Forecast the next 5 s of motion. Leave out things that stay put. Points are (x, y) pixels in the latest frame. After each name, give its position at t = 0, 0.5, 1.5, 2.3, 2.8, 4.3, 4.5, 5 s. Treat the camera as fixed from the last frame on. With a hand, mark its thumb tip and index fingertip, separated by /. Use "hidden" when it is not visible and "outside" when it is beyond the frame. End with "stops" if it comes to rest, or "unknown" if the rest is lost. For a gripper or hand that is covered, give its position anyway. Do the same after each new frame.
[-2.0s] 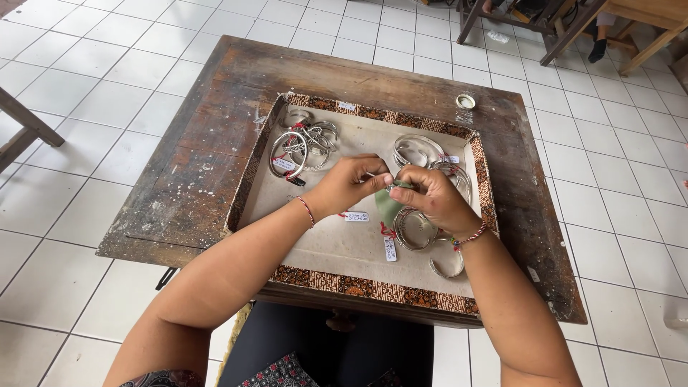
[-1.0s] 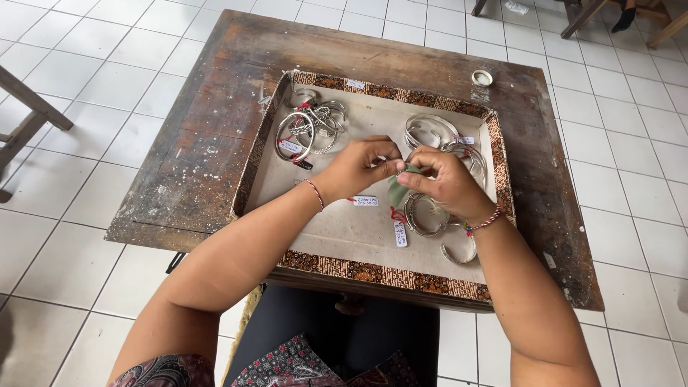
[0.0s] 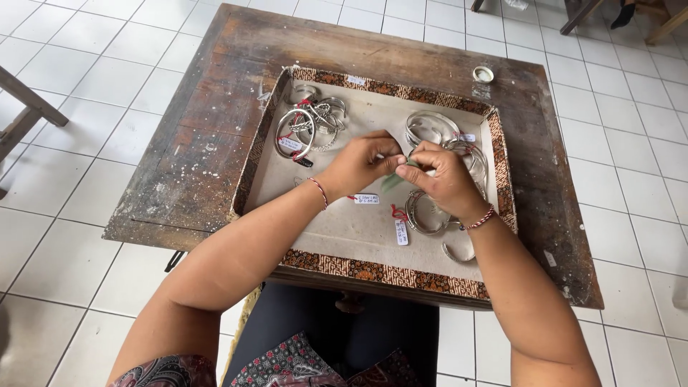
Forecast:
green polishing cloth: (393, 181) (397, 187) (407, 185) (400, 179) (401, 178) (396, 173) (395, 182) (396, 178)
left hand: (404, 160)/(395, 165) (405, 160)/(397, 165) (404, 157)/(397, 170) (401, 153)/(395, 160) (400, 154)/(394, 160) (396, 145)/(390, 157) (400, 157)/(394, 164) (403, 156)/(397, 164)

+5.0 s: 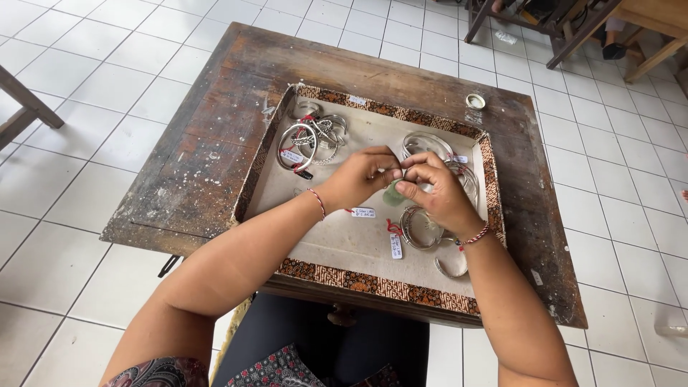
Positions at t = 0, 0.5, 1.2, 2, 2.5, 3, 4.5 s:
left hand: (401, 173)/(395, 179) (401, 172)/(394, 181) (393, 157)/(386, 170) (396, 172)/(388, 181) (398, 173)/(389, 182) (397, 164)/(388, 174) (391, 158)/(385, 169)

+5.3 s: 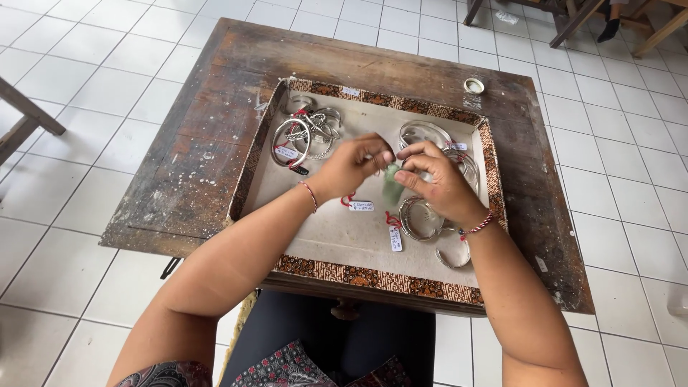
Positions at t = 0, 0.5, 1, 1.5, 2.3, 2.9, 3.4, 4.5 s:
left hand: (392, 156)/(385, 168) (389, 152)/(381, 165) (381, 139)/(375, 157) (387, 144)/(376, 163) (396, 153)/(394, 162) (387, 148)/(387, 162) (394, 147)/(403, 155) (395, 159)/(387, 172)

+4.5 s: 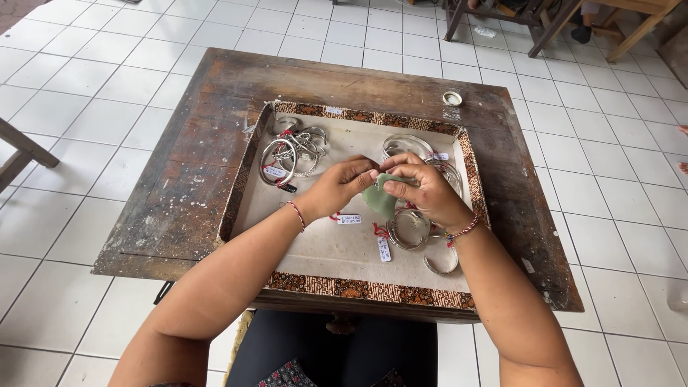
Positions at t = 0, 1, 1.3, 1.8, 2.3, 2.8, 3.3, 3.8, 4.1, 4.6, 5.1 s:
right hand: (384, 184)/(388, 190) (382, 186)/(383, 196) (392, 172)/(384, 187) (383, 190)/(386, 193) (383, 183)/(387, 189) (386, 180)/(386, 184) (386, 183)/(387, 188) (382, 188)/(386, 191) (386, 177)/(387, 182) (378, 188)/(384, 194) (376, 191)/(388, 199)

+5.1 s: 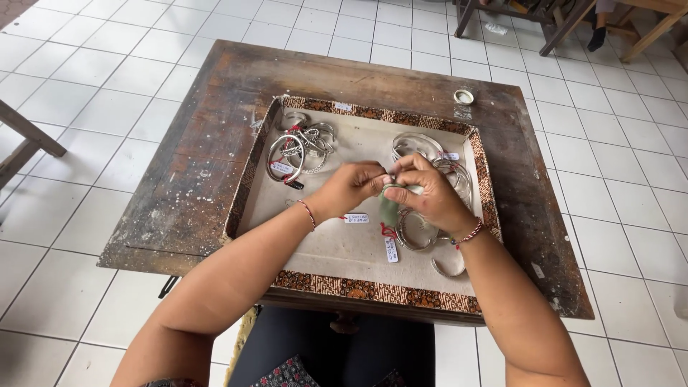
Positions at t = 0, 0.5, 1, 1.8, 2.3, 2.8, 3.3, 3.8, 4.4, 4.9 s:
green polishing cloth: (389, 207) (386, 203) (391, 202) (380, 193) (383, 198) (385, 197) (386, 202) (385, 203) (380, 186) (386, 186)
left hand: (389, 178)/(375, 194) (385, 163)/(381, 181) (385, 165)/(391, 167) (379, 167)/(388, 172) (381, 168)/(377, 183) (384, 171)/(375, 188) (386, 174)/(378, 189) (389, 177)/(386, 185) (383, 170)/(373, 174) (386, 171)/(382, 166)
right hand: (386, 191)/(397, 200) (390, 190)/(399, 201) (391, 184)/(402, 200) (389, 191)/(394, 196) (391, 192)/(399, 198) (391, 194)/(400, 199) (389, 193)/(402, 201) (388, 191)/(398, 197) (402, 171)/(394, 181) (397, 178)/(397, 182)

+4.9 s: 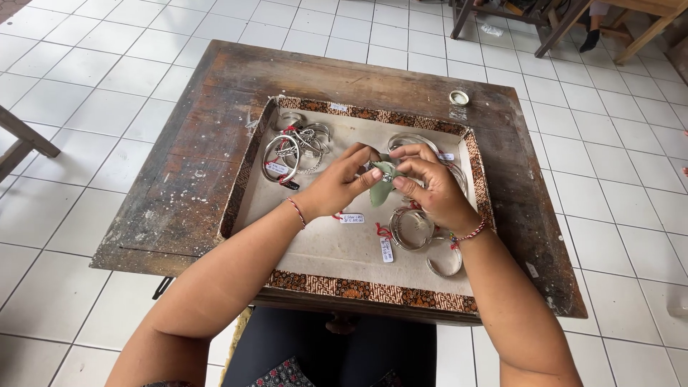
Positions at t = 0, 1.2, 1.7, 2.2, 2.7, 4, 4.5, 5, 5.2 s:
green polishing cloth: (382, 186) (379, 199) (377, 203) (375, 201) (374, 202) (380, 200) (380, 206) (385, 205) (376, 200)
left hand: (382, 171)/(378, 166) (386, 174)/(386, 167) (381, 178)/(379, 172) (377, 169)/(379, 167) (376, 170)/(379, 169) (376, 167)/(376, 176) (379, 175)/(378, 181) (379, 172)/(376, 179) (384, 175)/(376, 175)
right hand: (393, 179)/(393, 182) (389, 182)/(392, 190) (387, 187)/(391, 196) (391, 182)/(390, 189) (386, 185)/(389, 190) (391, 178)/(396, 182) (385, 183)/(390, 191) stops

